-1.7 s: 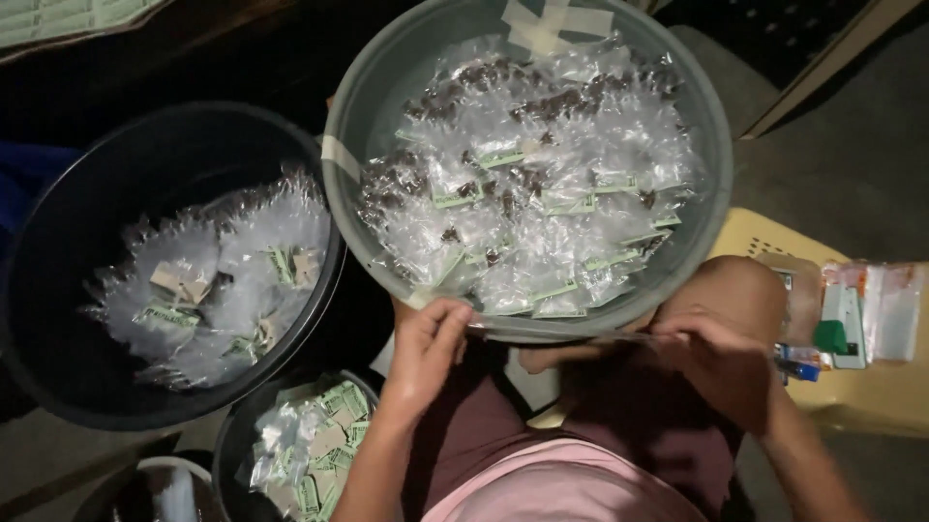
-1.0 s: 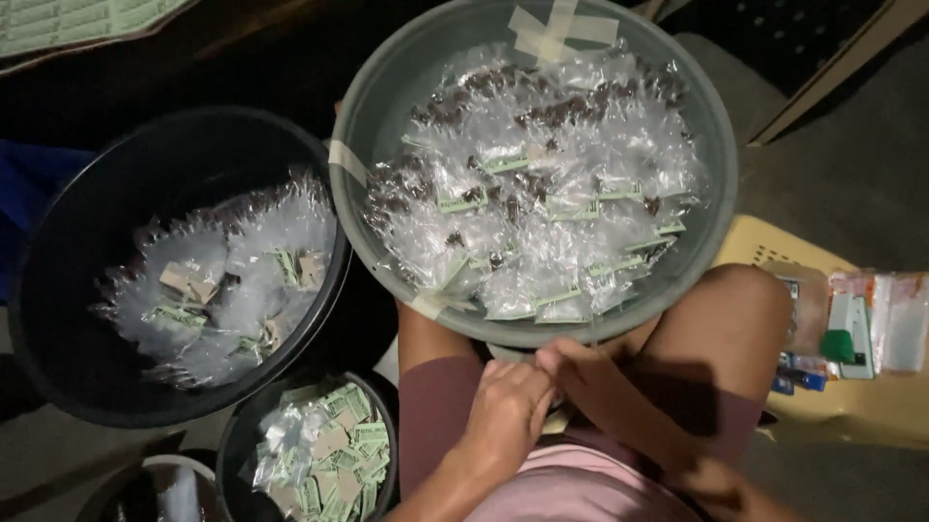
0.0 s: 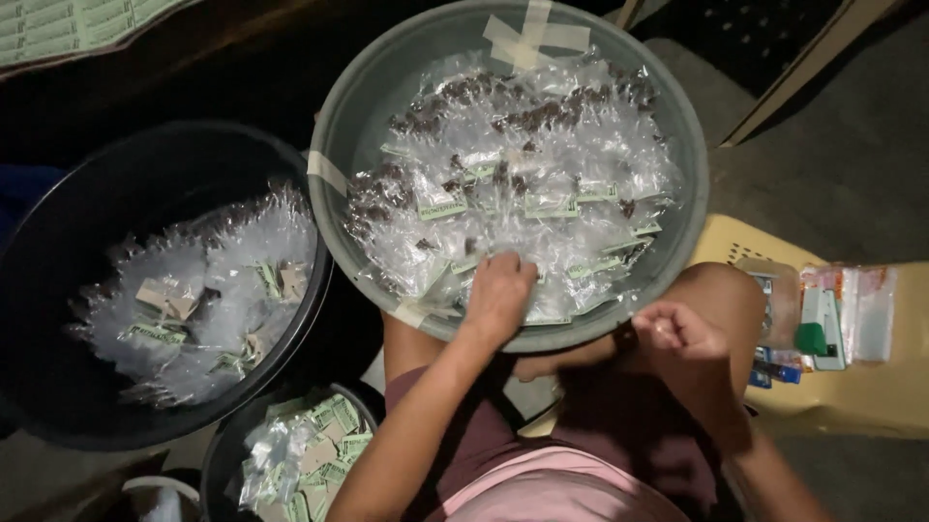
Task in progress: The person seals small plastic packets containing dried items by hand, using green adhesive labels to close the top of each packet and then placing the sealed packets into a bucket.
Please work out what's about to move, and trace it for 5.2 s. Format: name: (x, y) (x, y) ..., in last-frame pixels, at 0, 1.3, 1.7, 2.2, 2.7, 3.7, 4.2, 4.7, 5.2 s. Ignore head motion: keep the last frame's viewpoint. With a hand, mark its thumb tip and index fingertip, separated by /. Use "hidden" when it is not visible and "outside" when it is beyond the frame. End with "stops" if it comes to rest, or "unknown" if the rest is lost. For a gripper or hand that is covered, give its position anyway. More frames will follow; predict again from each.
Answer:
thin clear plastic strip: (633, 316) (584, 279) (587, 298) (665, 329) (598, 296) (559, 294) (572, 310) (644, 310) (676, 303)
bunch of labelled clear packets: (505, 276) (556, 291) (566, 296) (576, 320) (578, 333) (573, 340) (568, 346) (548, 313) (577, 314)
labelled clear packet bundle: (552, 293) hidden hidden hidden hidden (544, 298) (537, 290) (536, 299) (589, 307)
left hand: (525, 283)/(526, 282) (556, 278)/(572, 255) (574, 305)/(568, 298) (580, 304)/(598, 304) (590, 308)/(593, 296) (546, 297)/(551, 274) (564, 329)/(565, 320) (665, 343)/(636, 324) (600, 294)/(607, 275)
right hand: (640, 320)/(642, 316) (576, 277)/(572, 274) (587, 298)/(586, 302) (730, 297)/(748, 316) (611, 307)/(607, 296) (555, 300)/(560, 300) (572, 319)/(566, 318) (663, 325)/(660, 307) (721, 286)/(730, 294)

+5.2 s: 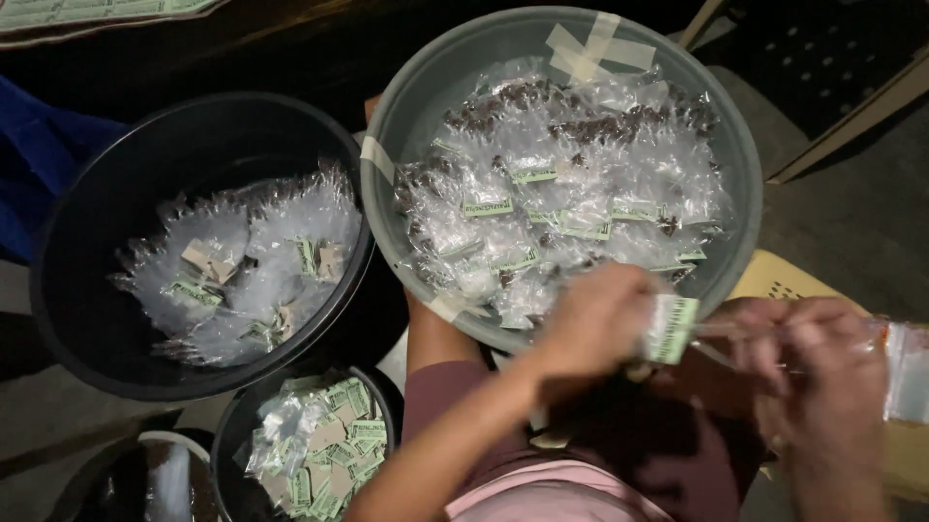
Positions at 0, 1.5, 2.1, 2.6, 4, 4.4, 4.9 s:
thin clear plastic strip: (733, 332) (627, 319) (681, 305) (605, 291) (640, 291) (625, 280) (646, 287)
bunch of labelled clear packets: (624, 331) (617, 345) (623, 313) (627, 328) (608, 330) (604, 320) (590, 300)
labelled clear packet bundle: (520, 280) (520, 280) (502, 269) (587, 284) (578, 280) (576, 275) hidden
labelled clear packet bundle: (457, 249) (457, 249) (457, 249) (457, 249) (457, 249) (457, 249) (483, 207)
left hand: (653, 313)/(661, 296) (616, 319)/(612, 329) (502, 257)/(506, 254) (581, 293)/(582, 272) (593, 294)/(593, 290) (629, 285)/(615, 280) (495, 234)/(490, 223)
right hand: (785, 321)/(794, 330) (632, 337)/(630, 319) (687, 296)/(686, 288) (597, 298)/(596, 299) (635, 317)/(638, 289) (640, 292)/(634, 282) (666, 305)/(653, 287)

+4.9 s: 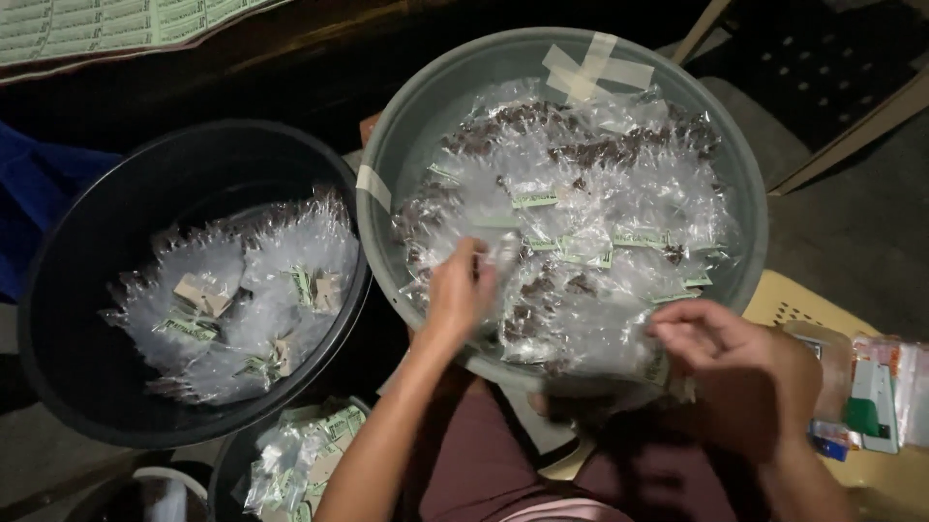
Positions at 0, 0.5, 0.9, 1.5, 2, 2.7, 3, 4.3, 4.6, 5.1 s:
thin clear plastic strip: (653, 328) (652, 329) (650, 330) (649, 331) (694, 342) (760, 357) (796, 366) (582, 286) (605, 277) (586, 260)
bunch of labelled clear packets: (595, 341) (601, 351) (600, 359) (606, 381) (593, 347) (626, 361) (670, 354) (599, 336) (612, 336) (605, 341)
labelled clear packet bundle: (482, 246) (584, 317) (586, 333) (586, 333) (580, 329) hidden hidden hidden hidden hidden
labelled clear packet bundle: (585, 255) (585, 255) (585, 255) (585, 255) (585, 255) (585, 255) (584, 250) (564, 268) (548, 275) (558, 282)
left hand: (495, 267)/(489, 256) (583, 320)/(593, 298) (590, 332)/(592, 324) (599, 352)/(599, 336) (641, 413)/(644, 404) (638, 300)/(645, 325) (584, 257)/(579, 261) (564, 249)/(571, 237) (525, 279)/(536, 280) (557, 281)/(578, 255)
right hand: (675, 348)/(661, 328) (593, 326)/(592, 322) (590, 334)/(584, 312) (664, 362)/(644, 335) (637, 389)/(647, 376) (701, 401)/(696, 395) (868, 357)/(854, 369) (583, 292)/(581, 281) (612, 279)/(610, 271) (590, 260)/(592, 256)

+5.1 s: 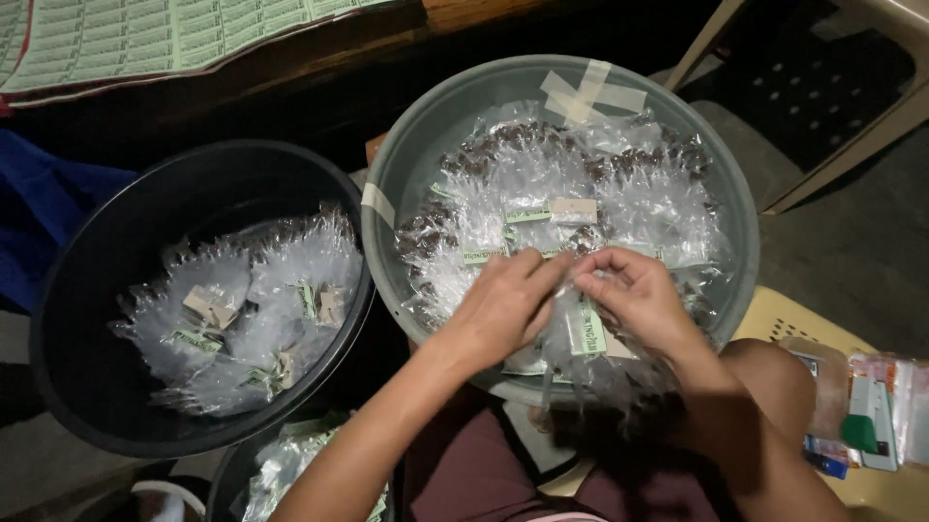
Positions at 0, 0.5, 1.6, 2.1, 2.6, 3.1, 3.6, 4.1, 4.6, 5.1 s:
thin clear plastic strip: (576, 277) (573, 303) hidden hidden hidden hidden hidden (618, 284) (625, 293) (680, 332)
bunch of labelled clear packets: (595, 355) (594, 367) (589, 364) (590, 367) (588, 372) (588, 372) (591, 370) (578, 346) (596, 339) (592, 341)
labelled clear packet bundle: (549, 297) (536, 315) (554, 308) (564, 311) (568, 328) (571, 326) (569, 326) (564, 303) hidden hidden
left hand: (548, 296)/(568, 272) (523, 246)/(524, 251) (543, 306)/(532, 270) (562, 307)/(564, 290) (572, 309)/(583, 297) (570, 307)/(576, 302) (579, 316)/(580, 314) (569, 277)/(572, 268) (616, 292)/(622, 283) (514, 264)/(530, 285)
right hand: (580, 277)/(582, 273) (568, 301)/(570, 294) (584, 298)/(585, 289) (578, 313)/(576, 309) (581, 314)/(572, 298) (584, 309)/(580, 304) (593, 316)/(590, 310) (601, 298)/(621, 269) (624, 300)/(631, 275) (708, 340)/(710, 336)

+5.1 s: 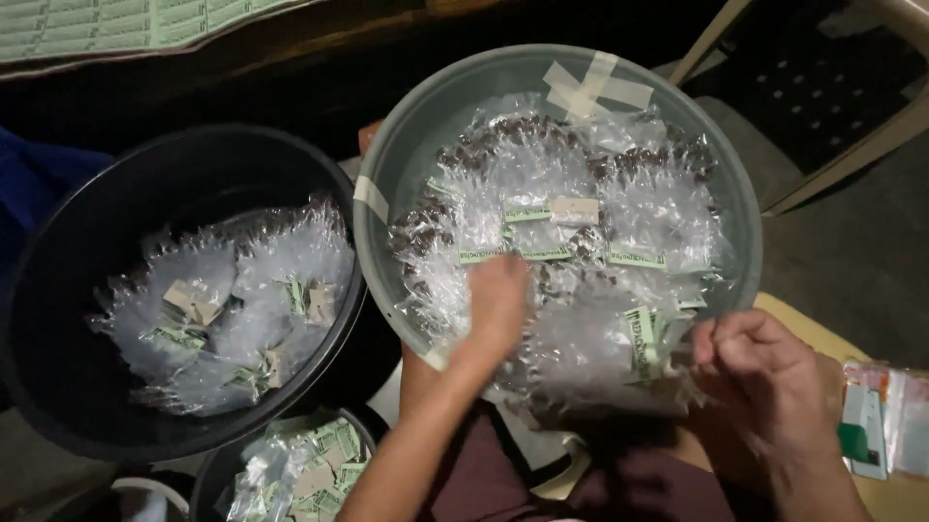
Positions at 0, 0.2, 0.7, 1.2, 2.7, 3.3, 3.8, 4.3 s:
thin clear plastic strip: (688, 345) (682, 342) hidden hidden hidden hidden hidden (681, 324)
bunch of labelled clear packets: (595, 351) (595, 347) (581, 359) (590, 370) (577, 366) (586, 379) (592, 370) (611, 343)
labelled clear packet bundle: (479, 245) (474, 241) (571, 298) (584, 328) hidden hidden hidden hidden
labelled clear packet bundle: (546, 249) (546, 249) (546, 249) (546, 249) (588, 301) (609, 318) (594, 322) hidden
left hand: (513, 264)/(530, 287) (454, 279)/(480, 263) (565, 308)/(572, 278) (586, 332)/(587, 324) (591, 290)/(603, 273) (604, 312)/(621, 289) (590, 331)/(598, 322) (659, 329)/(656, 302)
right hand: (718, 355)/(719, 350) (702, 348)/(706, 335) (593, 303)/(592, 303) (589, 325)/(584, 313) (600, 303)/(604, 301) (621, 302)/(624, 307) (629, 357)/(640, 334) (694, 337)/(692, 338)

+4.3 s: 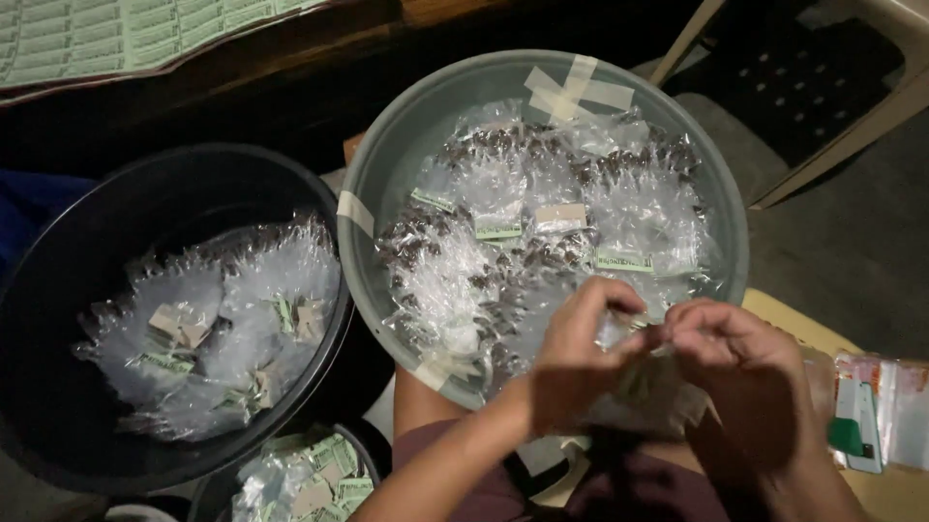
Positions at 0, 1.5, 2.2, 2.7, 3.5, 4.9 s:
thin clear plastic strip: (663, 334) hidden (631, 324) (654, 332) hidden hidden
bunch of labelled clear packets: (595, 355) (575, 387) (580, 332) (583, 342) (565, 366) (565, 270)
labelled clear packet bundle: (498, 209) (582, 328) (579, 297) hidden hidden hidden
packet bundle with brown card tab: (560, 218) (560, 218) (560, 218) (560, 214) (601, 273) hidden
left hand: (642, 339)/(638, 312) (586, 316)/(601, 308) (651, 332)/(648, 311) (550, 224)/(557, 210) (585, 276)/(604, 259) (508, 143)/(512, 136)
right hand: (677, 346)/(674, 348) (586, 315)/(586, 296) (646, 336)/(645, 324) (660, 330)/(664, 320) (599, 283)/(597, 284) (651, 306)/(643, 276)

